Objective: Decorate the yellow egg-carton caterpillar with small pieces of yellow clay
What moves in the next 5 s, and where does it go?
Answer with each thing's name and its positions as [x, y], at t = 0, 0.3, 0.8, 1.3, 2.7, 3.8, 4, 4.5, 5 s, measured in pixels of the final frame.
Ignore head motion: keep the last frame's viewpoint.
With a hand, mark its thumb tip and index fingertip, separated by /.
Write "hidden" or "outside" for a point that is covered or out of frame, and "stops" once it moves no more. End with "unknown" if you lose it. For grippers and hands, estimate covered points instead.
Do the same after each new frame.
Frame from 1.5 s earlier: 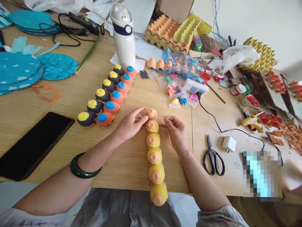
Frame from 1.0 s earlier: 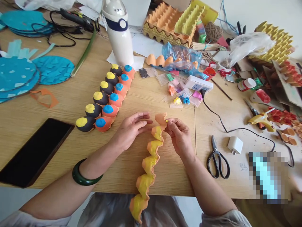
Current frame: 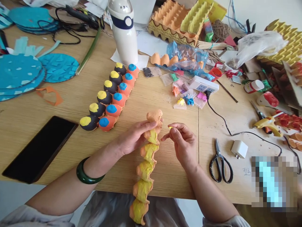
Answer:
yellow egg-carton caterpillar: [147, 165] [145, 164] [148, 168] [151, 167] [149, 172] [147, 174] [147, 174] stops
small piece of yellow clay: [170, 128] [169, 127] [168, 128] [163, 132] hidden hidden hidden hidden hidden
left hand: [159, 122]/[163, 121] [158, 122]/[161, 117] [156, 126]/[159, 124] [158, 129]/[166, 122] [158, 132]/[168, 128] [160, 137]/[166, 129] [161, 139]/[165, 128] [164, 144]/[163, 128] [163, 149]/[165, 126]
right hand: [171, 127]/[170, 126] [169, 128]/[167, 127] [168, 128]/[166, 127] [163, 134]/[161, 132] [162, 133]/[163, 135] [160, 134]/[161, 138] [159, 132]/[161, 137] [160, 131]/[162, 136] [161, 130]/[162, 135]

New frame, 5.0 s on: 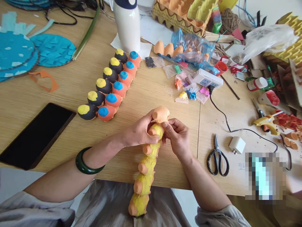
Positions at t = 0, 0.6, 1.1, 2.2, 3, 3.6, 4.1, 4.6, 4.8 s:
yellow egg-carton caterpillar: [148, 162] [148, 162] [146, 161] [146, 157] [148, 157] [150, 155] [154, 156] stops
left hand: [164, 141]/[168, 119] [167, 136]/[170, 121] [165, 138]/[175, 120] [166, 134]/[172, 111] [159, 132]/[170, 106] [164, 131]/[170, 106] [162, 131]/[166, 103] [163, 134]/[162, 125] [163, 137]/[166, 129]
right hand: [163, 122]/[164, 127] [165, 121]/[166, 127] [166, 120]/[168, 127] [168, 117]/[168, 124] [172, 117]/[170, 123] [171, 116]/[170, 122] [173, 115]/[172, 122] [173, 118]/[170, 121] [175, 116]/[172, 124]

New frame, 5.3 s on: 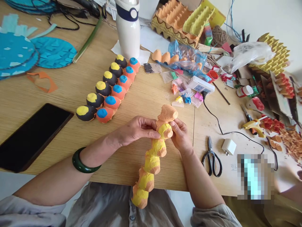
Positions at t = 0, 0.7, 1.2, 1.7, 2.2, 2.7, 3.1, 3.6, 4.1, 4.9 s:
yellow egg-carton caterpillar: [153, 160] [146, 164] [149, 164] [145, 167] [144, 165] [145, 163] [147, 167] [147, 167] [143, 167] [144, 163]
left hand: [162, 136]/[161, 135] [159, 131]/[163, 133] [158, 135]/[164, 133] [156, 131]/[163, 137] [157, 138]/[161, 138] [159, 136]/[164, 135] [158, 131]/[164, 136] [161, 135]/[159, 138] [161, 140]/[161, 140] [163, 124]/[164, 133]
right hand: [170, 121]/[165, 124] [161, 130]/[162, 129] [163, 131]/[162, 129] [162, 132]/[166, 133] [160, 133]/[164, 134] [161, 131]/[163, 132] [163, 132]/[166, 133] [160, 132]/[162, 133] [160, 130]/[160, 134] [165, 122]/[166, 130]

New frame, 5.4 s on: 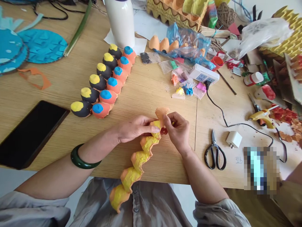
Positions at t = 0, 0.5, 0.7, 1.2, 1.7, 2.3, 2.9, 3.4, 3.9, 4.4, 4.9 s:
yellow egg-carton caterpillar: [141, 157] [145, 155] [142, 155] [144, 158] [144, 149] [145, 152] [150, 143] [149, 149] [148, 152] stops
left hand: [163, 130]/[163, 133] [163, 125]/[165, 130] [164, 128]/[163, 132] [162, 137]/[161, 133] [161, 127]/[161, 122] [161, 129]/[160, 125] [155, 109]/[160, 105] [158, 115]/[161, 114] [157, 112]/[158, 115] [158, 112]/[158, 117] [155, 112]/[158, 118]
right hand: [162, 114]/[165, 124] [165, 111]/[167, 121] [163, 112]/[166, 122] [163, 112]/[164, 122] [156, 120]/[159, 131] [160, 117]/[165, 134] [165, 113]/[167, 127] [169, 113]/[166, 125] [167, 116]/[169, 128] [165, 117]/[167, 129] [166, 116]/[165, 127]

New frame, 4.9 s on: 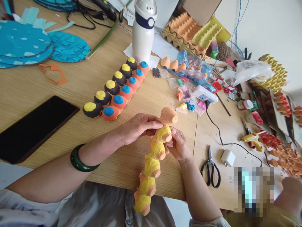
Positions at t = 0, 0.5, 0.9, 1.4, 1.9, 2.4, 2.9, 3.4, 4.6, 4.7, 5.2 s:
yellow egg-carton caterpillar: [152, 163] [159, 160] [156, 156] [152, 149] [150, 151] [145, 152] [149, 154] [147, 154] [153, 152] [153, 152] [157, 150]
left hand: [165, 124]/[165, 129] [165, 132]/[169, 126] [164, 131]/[169, 123] [153, 125]/[162, 114] [157, 109]/[158, 113] [162, 117]/[161, 118] [166, 120]/[167, 123] [167, 128]/[167, 124] [165, 130]/[161, 111] [165, 131]/[161, 112] [165, 126]/[164, 110]
right hand: [173, 128]/[169, 139] [176, 126]/[173, 136] [174, 122]/[170, 132] [172, 126]/[174, 124] [171, 124]/[169, 125] [164, 129]/[159, 127] [164, 130]/[161, 130] [163, 132]/[160, 132] [177, 123]/[176, 118] [178, 122]/[175, 121] [167, 126]/[165, 127]

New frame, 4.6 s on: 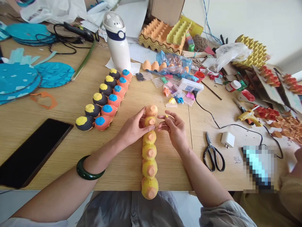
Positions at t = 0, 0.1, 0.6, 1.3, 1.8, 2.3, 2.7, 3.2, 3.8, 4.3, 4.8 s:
small piece of yellow clay: [167, 116] [166, 116] [167, 117] [168, 117] [164, 122] [158, 125] [156, 121] [157, 121] [156, 123] [157, 122] [162, 127]
left hand: [157, 126]/[150, 110] [157, 126]/[151, 110] [154, 121]/[152, 108] [155, 124]/[150, 108] [155, 123]/[157, 114] [154, 124]/[156, 126] [154, 122]/[155, 125] [154, 123]/[157, 123] [154, 123]/[156, 125] [154, 124]/[157, 125] [149, 113]/[149, 114]
right hand: [165, 116]/[165, 113] [166, 115]/[165, 115] [157, 121]/[156, 123] [164, 117]/[164, 116] [165, 116]/[161, 113] [161, 120]/[156, 116] [157, 125]/[158, 123] [159, 121]/[157, 126] [157, 122]/[156, 128] [158, 122]/[157, 127] [166, 117]/[164, 117]

